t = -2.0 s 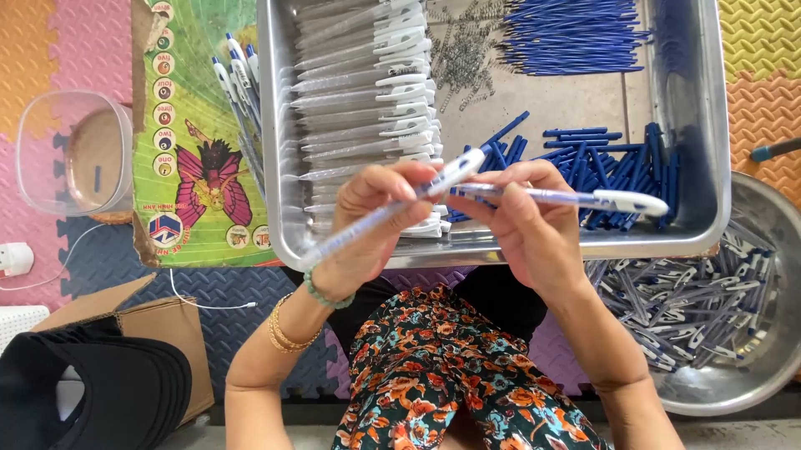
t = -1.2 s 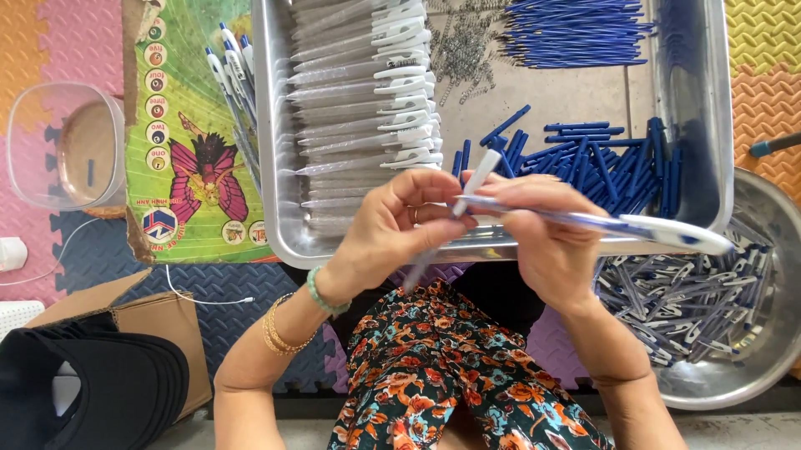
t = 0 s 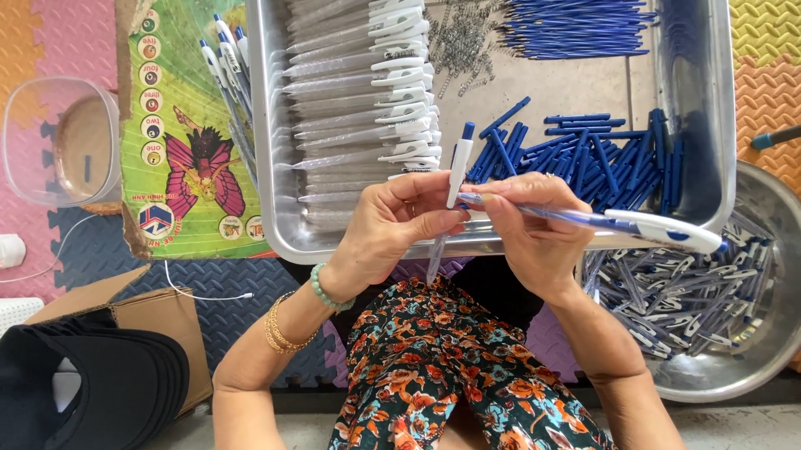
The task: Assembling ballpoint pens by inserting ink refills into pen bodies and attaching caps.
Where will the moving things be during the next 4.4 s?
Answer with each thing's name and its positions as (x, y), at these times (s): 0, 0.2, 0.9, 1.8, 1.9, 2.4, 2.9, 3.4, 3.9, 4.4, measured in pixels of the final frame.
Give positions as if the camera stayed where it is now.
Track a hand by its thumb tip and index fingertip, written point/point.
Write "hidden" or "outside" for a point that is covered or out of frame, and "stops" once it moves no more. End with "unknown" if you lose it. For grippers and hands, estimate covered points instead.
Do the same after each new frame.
complete blue and white ballpoint pen: (598, 222) (549, 285) (581, 111) (590, 80) (582, 56) (671, 7) (724, 16) (781, 25) (751, 191) (760, 215)
clear pen with white clip: (451, 202) (445, 209) (459, 254) (430, 208) (430, 200) (395, 48) (453, 33) (409, 17) (360, 14) hidden
thin blue ink refill: hidden hidden hidden (513, 131) (506, 132) (554, 22) (582, 15) hidden hidden hidden
blue plastic pen plunger: (468, 130) (463, 124) (515, 186) hidden hidden hidden hidden hidden hidden hidden
left hand: (456, 217)/(458, 177) (455, 214)/(454, 175) (457, 266)/(503, 189) (449, 202)/(495, 140) (450, 197)/(496, 135) (399, 16)/(402, 47) (469, 28)/(474, 22) (400, 30)/outside (388, 4)/outside outside/(253, 14)
right hand: (479, 202)/(497, 201) (467, 214)/(467, 209) (518, 169)/(520, 174) (533, 127)/(519, 108) (519, 121)/(514, 130) outside/(615, 15) outside (712, 13)/(689, 35) (691, 165)/(668, 171) (709, 180)/(691, 187)

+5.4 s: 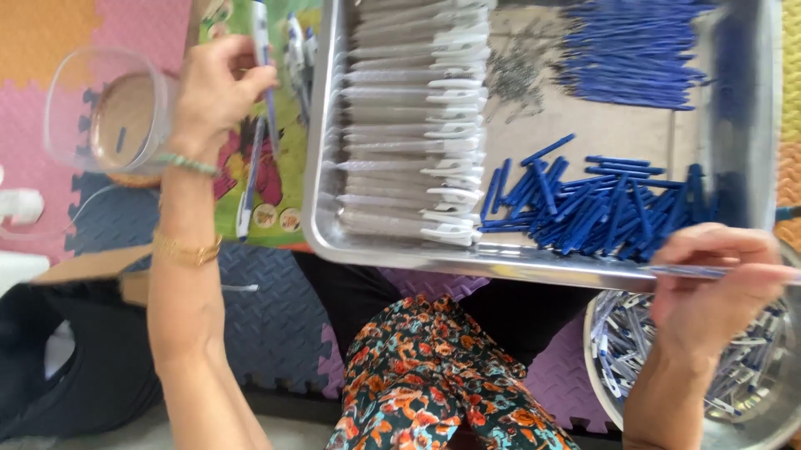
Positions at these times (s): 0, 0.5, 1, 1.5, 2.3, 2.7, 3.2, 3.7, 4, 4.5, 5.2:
complete blue and white ballpoint pen: (726, 273) (719, 271) (695, 257) (674, 259) (599, 220) (579, 174) (799, 119) (657, 143) (703, 85) (766, 59) (742, 80)
clear pen with white clip: (267, 69) (453, 203) (510, 220) (508, 225) (476, 246) (468, 260) (451, 298) (460, 252) (472, 241) (447, 184) (432, 27)
thin blue ink refill: hidden hidden hidden hidden hidden hidden (515, 237) (537, 183) (566, 161) (646, 63) hidden
blue plastic pen plunger: hidden (475, 131) (539, 158) (538, 163) (544, 187) (531, 211) (625, 171) hidden hidden hidden hidden
left hand: (271, 76)/(271, 51) (454, 226)/(478, 162) (516, 239)/(530, 172) (515, 241)/(527, 190) (472, 257)/(505, 217) (464, 275)/(500, 219) (463, 303)/(513, 234) (479, 258)/(536, 178) (493, 238)/(547, 164) (472, 180)/(525, 116) (458, 28)/(482, 28)
right hand: (773, 275)/(711, 248) (597, 253)/(618, 241) (560, 225)/(578, 219) (535, 226)/(556, 226) (554, 197)/(528, 174) (534, 199)/(525, 214) (679, 130)/(653, 141) (605, 177)/(589, 158) (622, 129)/(597, 129) (727, 39)/(709, 46) (704, 77)/(716, 51)

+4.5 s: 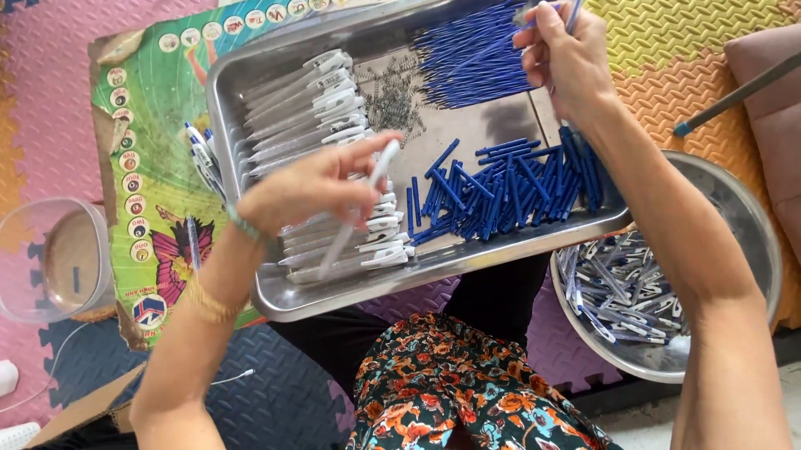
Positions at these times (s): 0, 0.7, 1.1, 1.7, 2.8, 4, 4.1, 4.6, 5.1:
complete blue and white ballpoint pen: (573, 15) (570, 36) (576, 27) (585, 34) (560, 66) (559, 107) (584, 98) (427, 115) (557, 109)
clear pen with white clip: (359, 210) (310, 82) (299, 66) (296, 60) hidden hidden hidden hidden hidden
clear pen with white clip: hidden hidden hidden hidden hidden (193, 149) (148, 145) (392, 198) (418, 195)
blue pen with white clip: (193, 244) hidden hidden (201, 271) hidden (228, 279) stops
blue plastic pen plunger: hidden hidden hidden hidden hidden hidden hidden (395, 139) (445, 120)
left hand: (372, 201)/(404, 129) (330, 75)/(351, 68) (293, 62)/(316, 46) (217, 182)/(201, 171) (360, 77)/(341, 39) (199, 198)/(191, 180) (176, 198)/(164, 182) (384, 274)/(394, 218) (407, 227)/(409, 182)
right hand: (538, 11)/(528, 21) (537, 44)/(543, 19) (538, 68)/(529, 51) (544, 86)/(530, 71) (530, 118)/(512, 104) (527, 147)/(502, 140) (539, 142)/(510, 141) (408, 175)/(384, 135) (507, 121)/(458, 150)

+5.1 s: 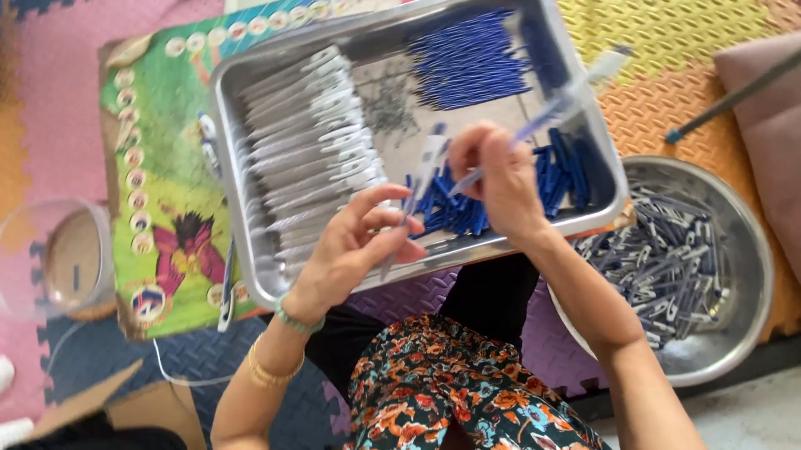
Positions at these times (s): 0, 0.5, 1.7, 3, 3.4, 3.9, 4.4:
complete blue and white ballpoint pen: (544, 119) (534, 166) (480, 281) (496, 146) (453, 88) (448, 86) (461, 82)
clear pen with white clip: (413, 200) (407, 217) (408, 222) (375, 224) (372, 118) (358, 76) (351, 70)
blue plastic pen plunger: (439, 129) (407, 139) (400, 148) hidden hidden hidden hidden
left hand: (402, 231)/(405, 187) (401, 236)/(410, 185) (413, 240)/(405, 183) (378, 234)/(398, 156) (374, 107)/(378, 108) (379, 70)/(372, 80) (373, 79)/(366, 96)
right hand: (497, 130)/(452, 157) (439, 188)/(449, 180) (416, 225)/(419, 228) (490, 164)/(495, 164) (429, 90)/(409, 108) (427, 75)/(408, 97) (436, 84)/(418, 97)

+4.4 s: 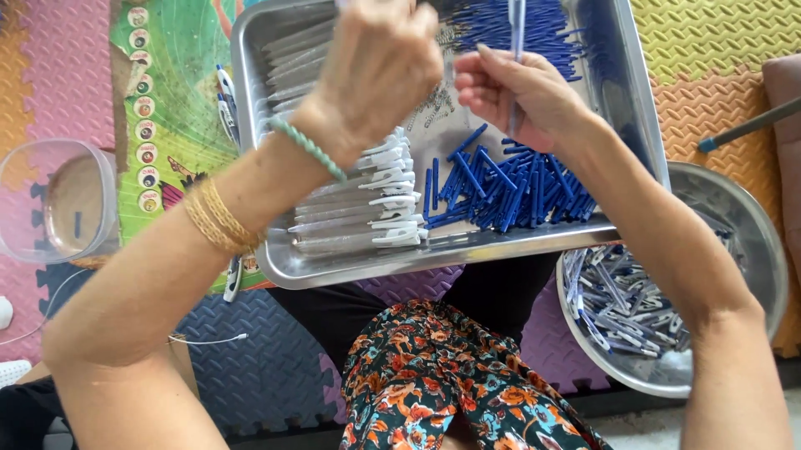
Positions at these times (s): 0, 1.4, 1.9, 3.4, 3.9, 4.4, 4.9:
complete blue and white ballpoint pen: (516, 56) (529, 57) (454, 172) (520, 110) (522, 82) (538, 77) (523, 88)
clear pen with white clip: (394, 25) (441, 45) (412, 89) (378, 88) (381, 79) (386, 87) (392, 127)
left hand: (417, 40)/(407, 59) (445, 83)/outside (419, 81)/(417, 67) (355, 76)/(362, 56) (364, 75)/(363, 46) (396, 98)/(387, 66) (410, 126)/(403, 116)
right hand: (486, 55)/(463, 68) (482, 103)/(470, 99) (474, 176)/(457, 148) (492, 141)/(480, 132) (472, 136)/(453, 139) (475, 135)/(467, 137) (499, 127)/(491, 133)

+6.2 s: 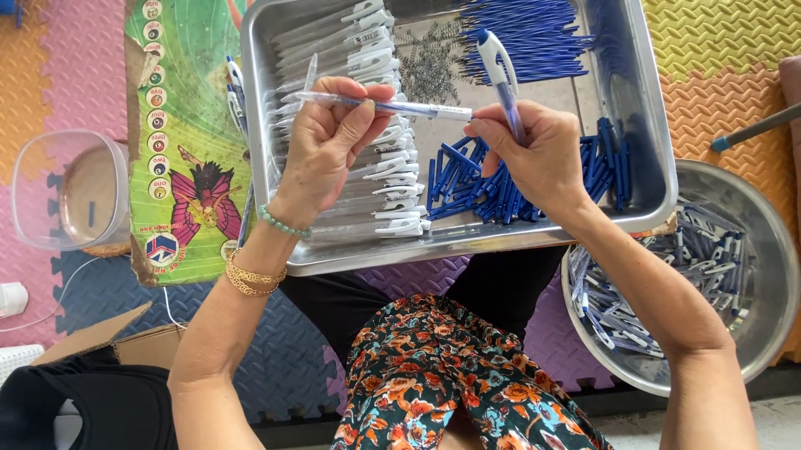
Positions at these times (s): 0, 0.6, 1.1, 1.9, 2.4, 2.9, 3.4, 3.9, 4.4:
complete blue and white ballpoint pen: (501, 85) (539, 73) (637, 33) (640, 8) (617, 20) (628, 9) (629, 10) (562, 53) (536, 58)
clear pen with white clip: (386, 106) (367, 100) (320, 77) (305, 57) (318, 66) (330, 74) hidden hidden hidden
empty clear pen barrel: (307, 98) (307, 98) (307, 98) (307, 98) (307, 98) (307, 98) (290, 126) (314, 71) (339, 70)
thin blue ink refill: hidden (468, 114) (529, 81) (538, 61) (519, 68) (536, 38) (538, 81) (539, 97) hidden
left hand: (367, 115)/(359, 92) (350, 108)/(340, 84) (297, 86)/(286, 67) (297, 63)/(274, 45) (397, 61)/(358, 6) (433, 80)/(428, 84) (293, 107)/(300, 113) (308, 82)/(300, 83) (291, 93)/(311, 61)
right hand: (475, 130)/(475, 120) (507, 127)/(506, 127) (593, 68)/(589, 70) (600, 19)/(601, 24) (578, 27)/(579, 34) outside/(584, 12) (589, 44)/(587, 28) (568, 90)/(567, 78) (558, 78)/(562, 70)

